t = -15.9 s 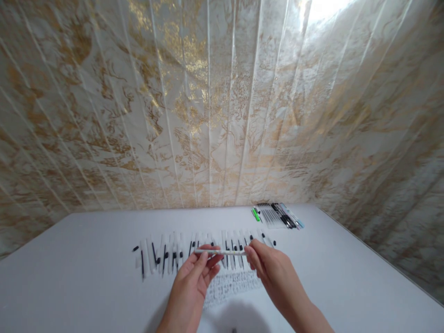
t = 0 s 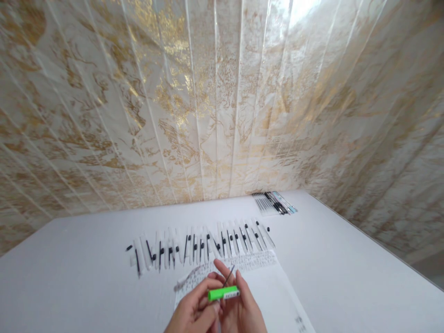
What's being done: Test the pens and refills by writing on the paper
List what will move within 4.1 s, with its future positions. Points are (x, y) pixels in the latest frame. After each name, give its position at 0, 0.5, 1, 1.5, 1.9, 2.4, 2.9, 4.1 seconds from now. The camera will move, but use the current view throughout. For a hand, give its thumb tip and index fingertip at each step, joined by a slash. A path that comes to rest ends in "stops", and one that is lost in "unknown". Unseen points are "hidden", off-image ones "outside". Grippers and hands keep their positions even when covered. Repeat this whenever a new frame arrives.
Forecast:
green pen with gray grip: (222, 294) (240, 268) (240, 268) (212, 292) (210, 298) (217, 292) (215, 282) (215, 286)
left hand: (226, 300)/(224, 293) (188, 293)/(195, 292) (188, 293)/(195, 294) (198, 302)/(204, 300) (193, 313)/(208, 308) (203, 298)/(210, 298) (195, 292)/(205, 281) (199, 293)/(206, 284)
right hand: (238, 270)/(218, 264) (259, 245)/(244, 262) (259, 246)/(244, 264) (218, 297)/(221, 291) (219, 300)/(214, 298) (224, 294)/(224, 281) (225, 291)/(226, 280) (229, 275)/(236, 298)

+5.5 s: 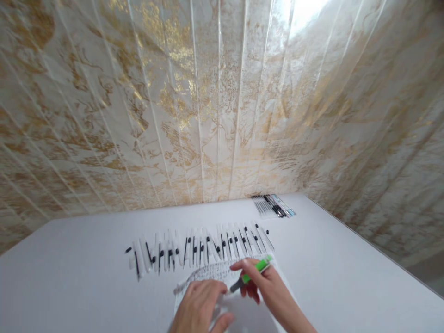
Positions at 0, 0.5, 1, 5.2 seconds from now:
green pen with gray grip: (251, 274) (255, 277) (248, 279) (286, 203)
paper with handwriting: (236, 303) (225, 298) stops
right hand: (241, 261)/(231, 276) (236, 282)/(239, 288) (231, 282)/(237, 294) unknown

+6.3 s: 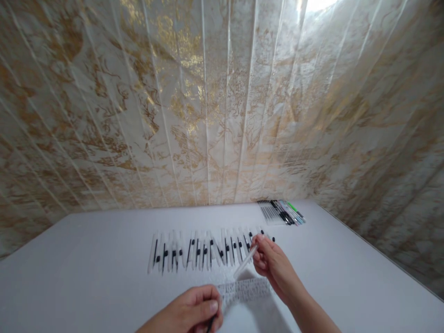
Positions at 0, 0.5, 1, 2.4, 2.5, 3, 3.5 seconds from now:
clear pen barrel: (246, 262) (249, 280) (220, 318) (235, 275) (231, 278) (225, 288) (224, 293)
black ink refill: (210, 324) (204, 317) (203, 282) (240, 278) (238, 279) (230, 289) (231, 296)
left hand: (224, 305)/(219, 316) (217, 287)/(212, 300) (196, 255)/(198, 261) (207, 265)/(210, 273) (204, 263)/(209, 275) (205, 268)/(204, 289) (203, 270)/(203, 287)
right hand: (257, 234)/(255, 248) (249, 242)/(252, 261) outside (229, 280)/(225, 278) (230, 284)/(226, 280) (228, 294)/(223, 294) (224, 299)/(219, 297)

